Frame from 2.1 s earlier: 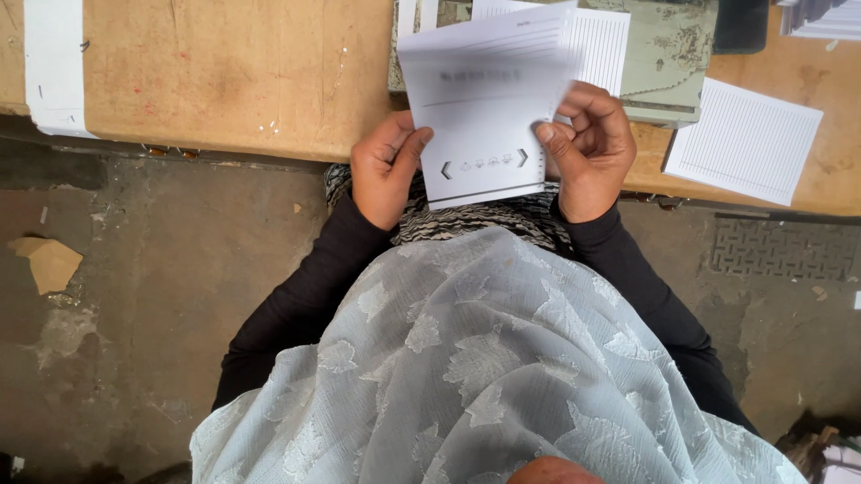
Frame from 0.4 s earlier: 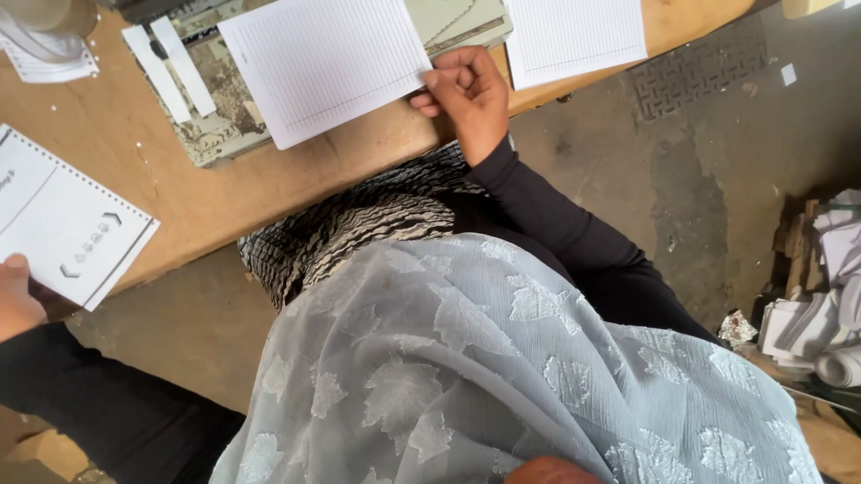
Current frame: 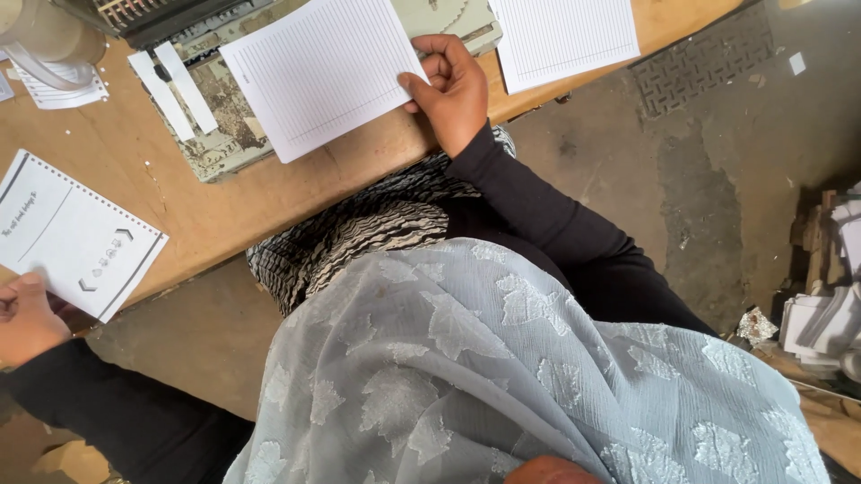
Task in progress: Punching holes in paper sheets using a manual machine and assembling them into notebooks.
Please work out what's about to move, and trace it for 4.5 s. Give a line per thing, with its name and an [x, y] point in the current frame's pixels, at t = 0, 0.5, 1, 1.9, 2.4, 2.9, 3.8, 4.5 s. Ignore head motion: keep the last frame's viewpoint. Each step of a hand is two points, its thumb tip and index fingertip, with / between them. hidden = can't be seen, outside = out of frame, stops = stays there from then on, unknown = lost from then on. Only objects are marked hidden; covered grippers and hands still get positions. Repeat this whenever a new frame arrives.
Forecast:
lined paper sheets: [327, 70] [561, 11] [567, 17] [554, 22] [542, 111] [549, 159] outside [624, 18]
left hand: [30, 275]/[32, 283] [28, 279]/[53, 295] [133, 183]/[134, 181] [382, 167]/[383, 152] [532, 139]/[518, 131] [530, 173]/[534, 151] [588, 0]/outside [581, 18]/outside
right hand: [402, 75]/[413, 50] [628, 30]/[649, 8] [635, 26]/[643, 13] [616, 56]/[627, 42] [536, 180]/[537, 178] [607, 116]/[612, 57] [657, 0]/outside [639, 21]/[659, 2]

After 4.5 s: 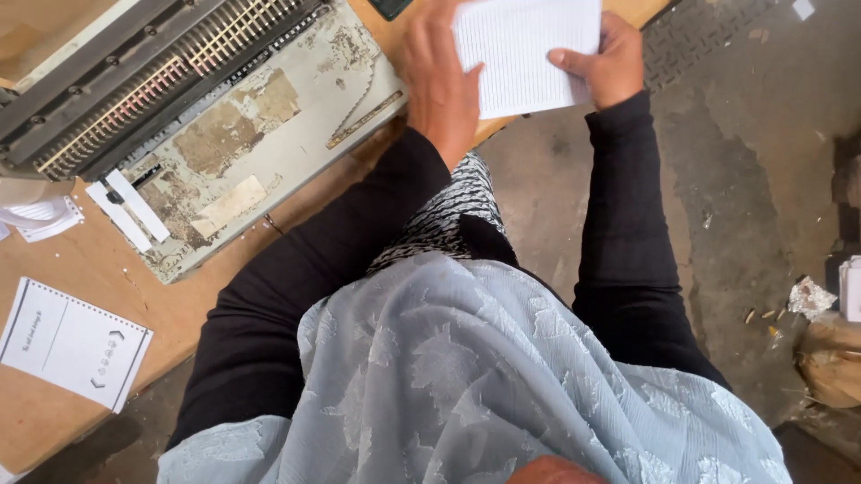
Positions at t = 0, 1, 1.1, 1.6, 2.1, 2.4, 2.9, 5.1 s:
punched sheets with printed title page: [74, 344] [74, 344] [74, 344] [74, 344] [74, 344] [74, 344] [74, 344] [91, 365]
lined paper sheets: [527, 56] [486, 54] [484, 54] [476, 58] [503, 54] [503, 53] [504, 57] hidden
left hand: [481, 67]/outside [507, 61]/[510, 45] [511, 58]/[513, 55] [489, 59]/[496, 64] [487, 62]/[459, 89] [485, 67]/[455, 88] [487, 72]/[485, 88] [138, 377]/[87, 373]
right hand: [551, 50]/[567, 27] [559, 37]/[521, 32] [539, 53]/[518, 37] [616, 25]/[544, 20] [627, 29]/[548, 21] stops

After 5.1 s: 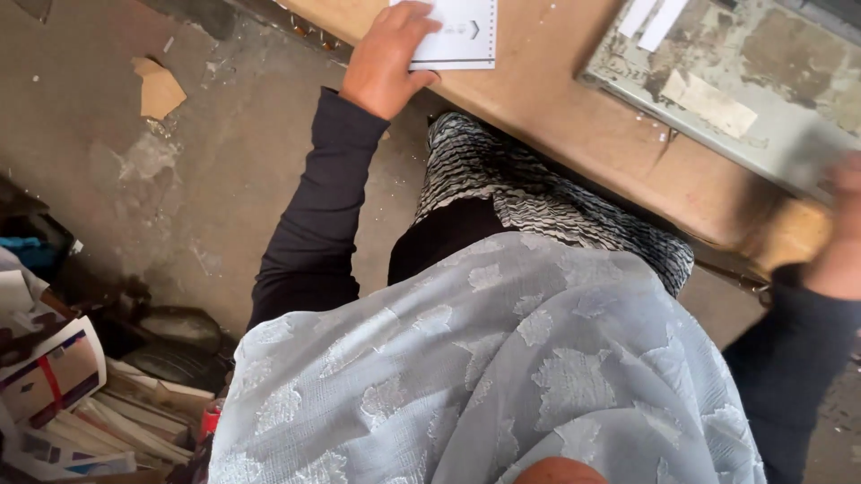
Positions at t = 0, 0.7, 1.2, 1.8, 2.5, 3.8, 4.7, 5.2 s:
punched sheets with printed title page: [451, 27] [444, 11] [452, 66] [445, 16] [436, 30] [456, 16] [458, 40] [453, 75]
left hand: [434, 74]/[435, 24] [416, 45]/[417, 42] [374, 80]/[380, 93] [483, 10]/[476, 18] [468, 12]/[469, 24] [472, 9]/[476, 20] [372, 25]/[369, 21] [409, 59]/[407, 73]

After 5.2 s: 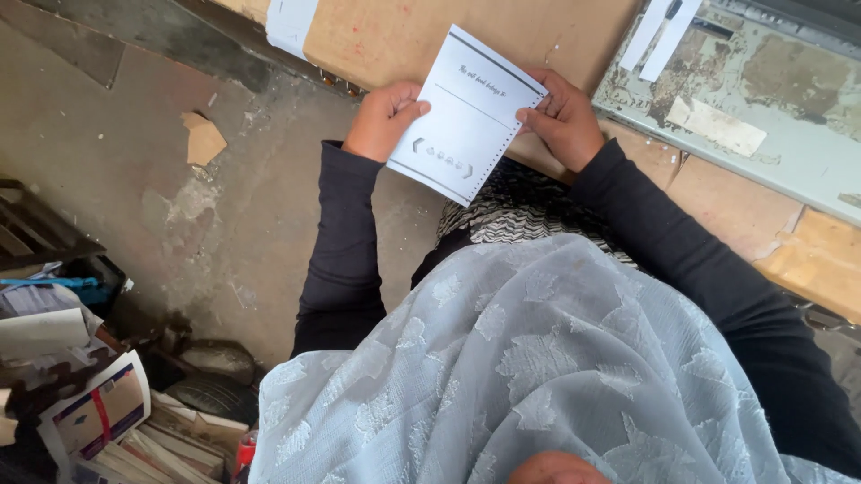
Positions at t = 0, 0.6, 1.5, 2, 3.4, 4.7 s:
punched sheets with printed title page: [467, 114] [468, 69] [496, 111] [462, 63] [491, 53] outside
left hand: [426, 102]/[425, 115] [425, 82]/[430, 85] [486, 138]/[503, 137] [437, 77]/[435, 84] [452, 86]/[451, 91] [536, 94]/[542, 97]
right hand: [517, 111]/[515, 74] [516, 120]/[509, 93] [533, 115]/[553, 49] [552, 104]/[515, 94] [542, 117]/[541, 102] outside

